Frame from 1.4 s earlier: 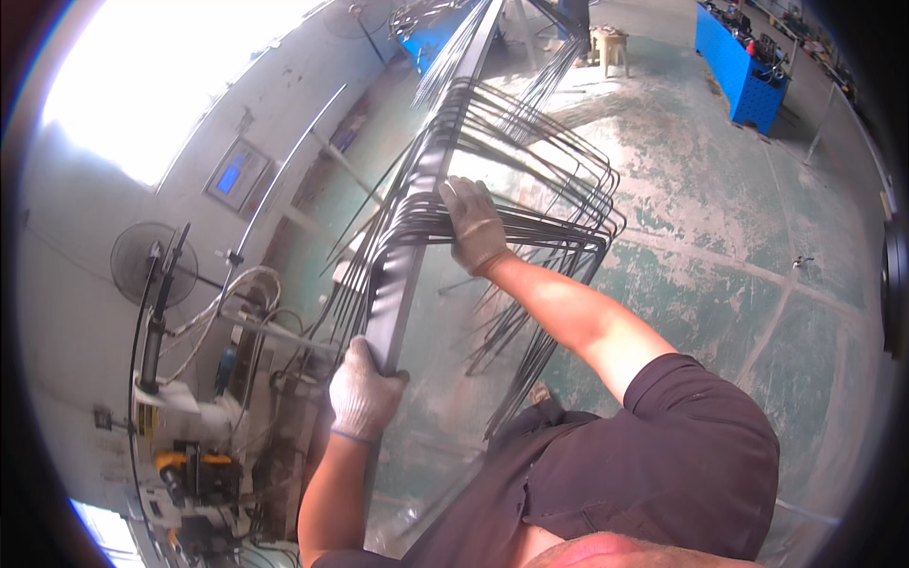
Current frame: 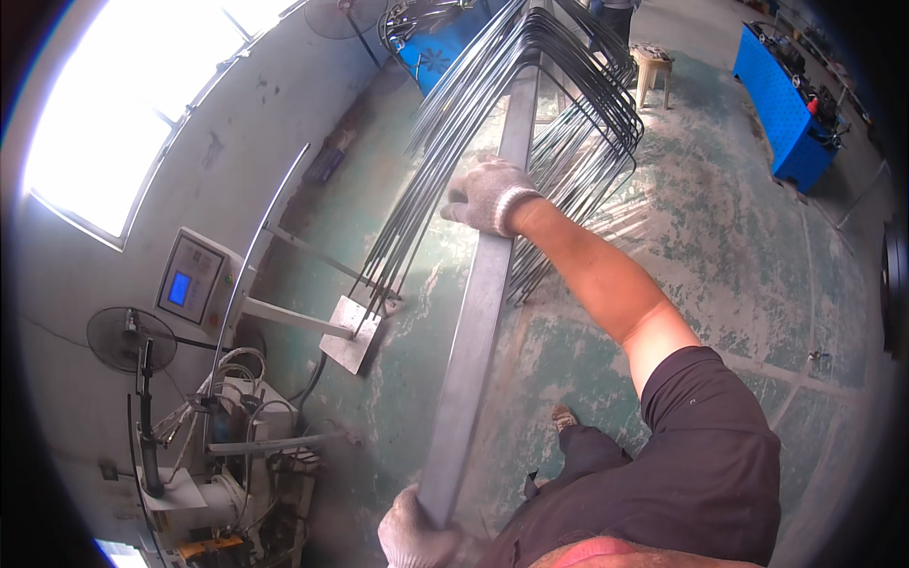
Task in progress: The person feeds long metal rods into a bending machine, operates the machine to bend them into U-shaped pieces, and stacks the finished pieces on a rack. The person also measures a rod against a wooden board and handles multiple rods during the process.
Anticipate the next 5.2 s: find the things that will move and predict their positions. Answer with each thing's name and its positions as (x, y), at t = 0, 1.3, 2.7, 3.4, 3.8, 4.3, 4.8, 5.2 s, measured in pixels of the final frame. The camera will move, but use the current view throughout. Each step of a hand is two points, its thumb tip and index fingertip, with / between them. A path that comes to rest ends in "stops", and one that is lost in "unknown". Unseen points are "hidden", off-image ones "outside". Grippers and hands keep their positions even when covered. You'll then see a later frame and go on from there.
grey metal rack with long beam: (486, 284) (437, 435) (362, 478) hidden hidden hidden hidden hidden
left hand: (454, 524)/(418, 491) outside outside outside outside outside outside unknown
right hand: (450, 207)/(459, 192) (401, 366)/(427, 347) (445, 449)/(467, 433) outside outside outside outside outside

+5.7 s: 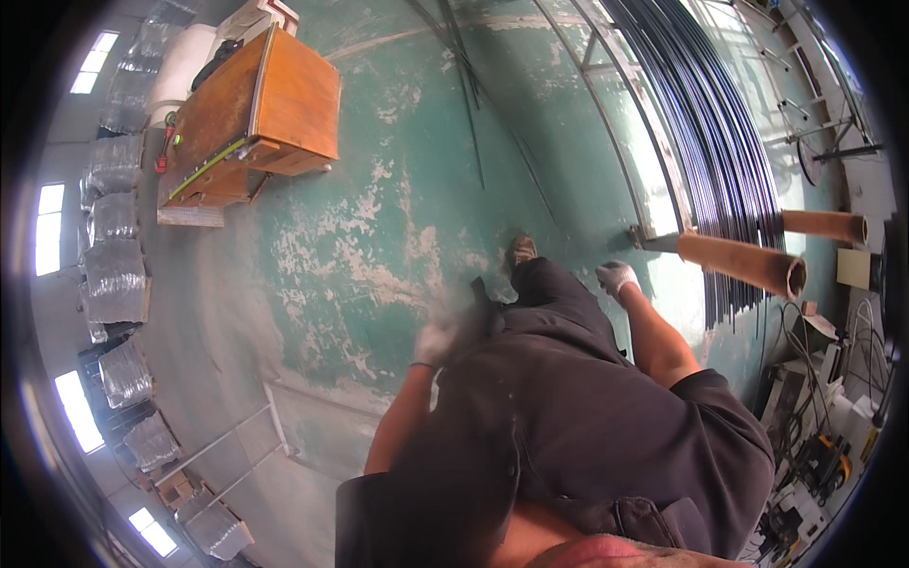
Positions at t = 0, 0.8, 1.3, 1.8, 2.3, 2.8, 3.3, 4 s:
left hand: (453, 320)/(450, 319) (308, 117)/(311, 117) (345, 93)/(348, 94) (342, 81)/(345, 83) (360, 10)/(363, 12) (362, 14)/(367, 17) (353, 19)/(355, 20) (368, 13)/(363, 9)
right hand: (596, 268)/(598, 271) (536, 237)/(537, 246) (501, 138)/(501, 145) (466, 91)/(469, 101) (394, 144)/(394, 155) (434, 73)/(436, 81) (419, 57)/(423, 66) (467, 70)/(472, 70)

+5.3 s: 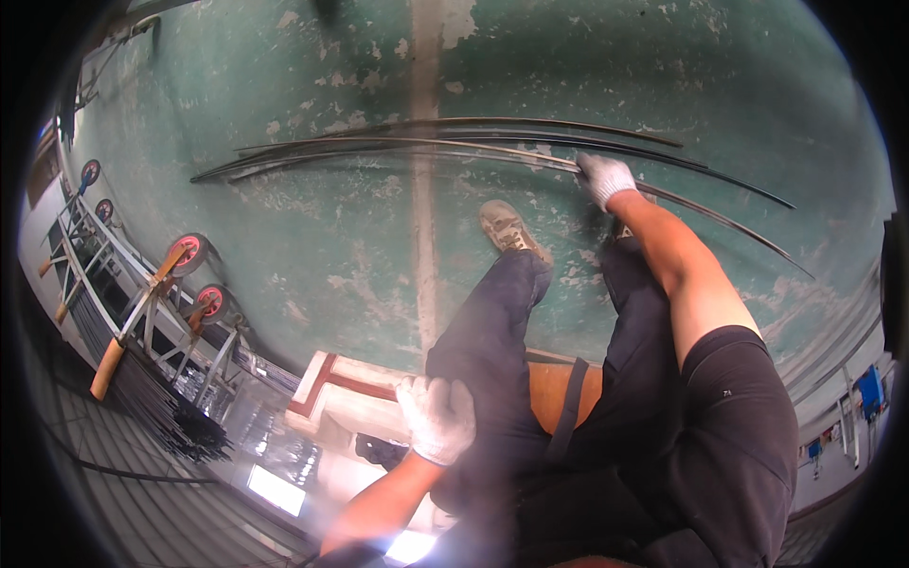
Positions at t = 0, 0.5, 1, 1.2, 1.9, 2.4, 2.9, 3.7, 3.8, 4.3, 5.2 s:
small bunch of thin dark rods: (454, 142) (507, 124) (561, 132) (729, 85) stops
left hand: (455, 386)/(451, 401) (448, 382)/(446, 402) (446, 379)/(442, 399) (446, 374)/(438, 393) (514, 388)/(504, 371) (847, 272)/(837, 250) unknown
right hand: (579, 172)/(583, 166) (564, 128)/(558, 112) (572, 135)/(570, 128) (569, 148)/(567, 135) (715, 398)/(718, 387) (806, 405)/(802, 393) (855, 387)/(847, 384) unknown

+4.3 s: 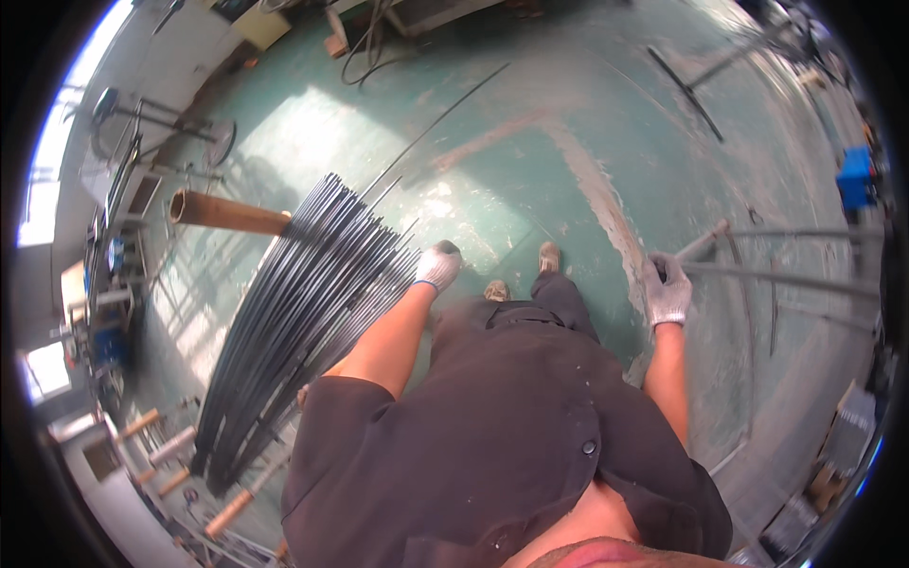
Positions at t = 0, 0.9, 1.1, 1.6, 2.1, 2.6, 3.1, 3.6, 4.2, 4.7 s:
single long dark metal rod: (362, 196) (362, 196) (363, 204) (372, 215) (334, 283) hidden hidden hidden hidden hidden
bundle of long straight metal rods: hidden hidden hidden hidden hidden hidden (300, 281) (285, 277) (360, 231) (373, 218)
left hand: (453, 252)/(455, 251) (302, 407)/(299, 417) (328, 420)/(332, 432) (334, 428)/(340, 438) (332, 417)/(336, 424) (316, 392)/(320, 397) (303, 385)/(308, 392) (299, 382)/(305, 393) (355, 264)/(358, 270) (349, 221)/(352, 220)
right hand: (645, 259)/(649, 255) (528, 92)/(534, 87) (524, 78)/(537, 67) (501, 98)/(512, 97) (384, 203)/(372, 195) (326, 211)/(324, 203) (346, 217)/(344, 212) (331, 226)/(346, 220) (516, 95)/(520, 88) (590, 68)/(592, 59)

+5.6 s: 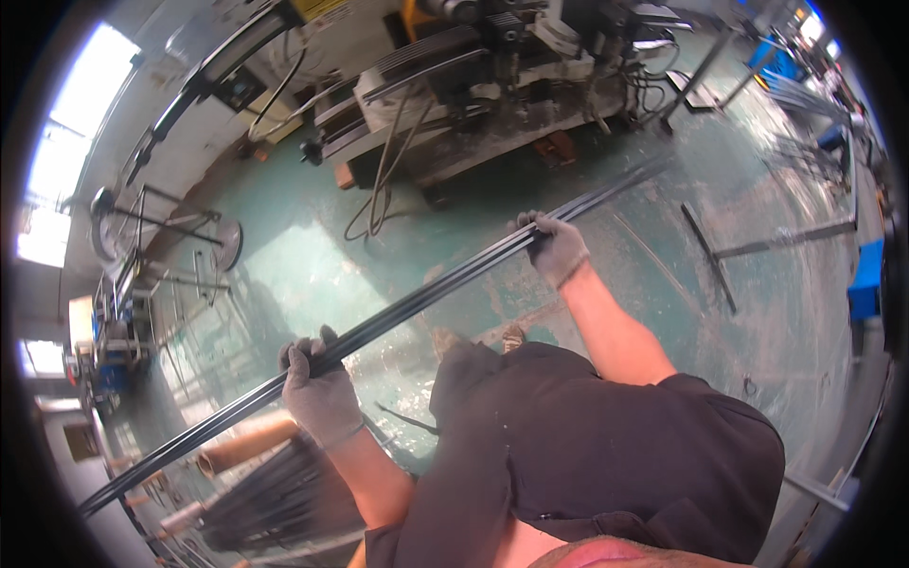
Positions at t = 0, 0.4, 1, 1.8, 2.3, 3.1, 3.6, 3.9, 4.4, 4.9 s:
bundle of long straight metal rods: (419, 298) (408, 168) (434, 79) (485, 60) (481, 58) (503, 49) (500, 47) (503, 51) (483, 57) (412, 99)
left hand: (283, 355)/(287, 351) (187, 279)/(193, 263) (238, 182)/(246, 171) (295, 142)/(299, 136) (307, 135)/(309, 131) (297, 156)/(292, 149) (322, 120)/(326, 120) (311, 135)/(308, 132) (292, 145)/(299, 143) (247, 181)/(254, 173)
right hand: (546, 218)/(538, 212) (601, 102)/(588, 100) (580, 34)/(572, 36) (597, 18)/(593, 34) (578, 16)/(579, 31) (586, 12)/(582, 18) (559, 20)/(557, 33) (569, 18)/(566, 28) (571, 21)/(572, 27) (603, 50)/(593, 60)

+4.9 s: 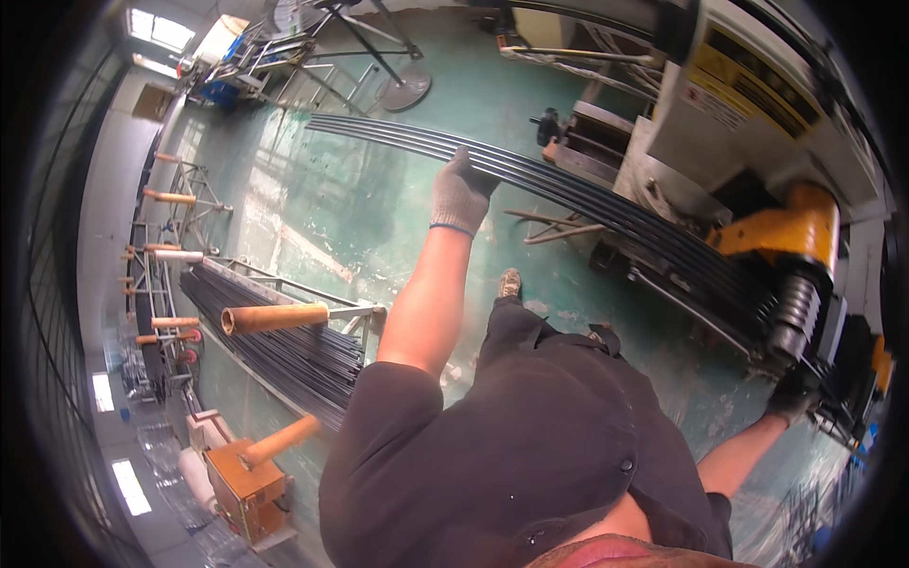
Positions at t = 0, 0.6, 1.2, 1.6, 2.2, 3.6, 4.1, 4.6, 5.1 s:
bundle of long straight metal rods: (682, 256) (656, 237) (624, 219) (629, 232) (767, 300) stops
left hand: (465, 148)/(479, 144) (336, 122)/(334, 119) (336, 120)/(338, 108) (320, 122)/(338, 113) (461, 218)/(471, 230) (620, 300)/(617, 296) (647, 319)/(645, 315) (627, 324)/(624, 321) (617, 334)/(613, 329)
right hand: (811, 375)/(801, 364) (651, 389)/(636, 396) (644, 351)/(635, 359) (625, 351)/(619, 360) (599, 376)/(594, 384) (716, 396)/(704, 405) (718, 426)/(707, 433) (810, 502)/(808, 500) unknown

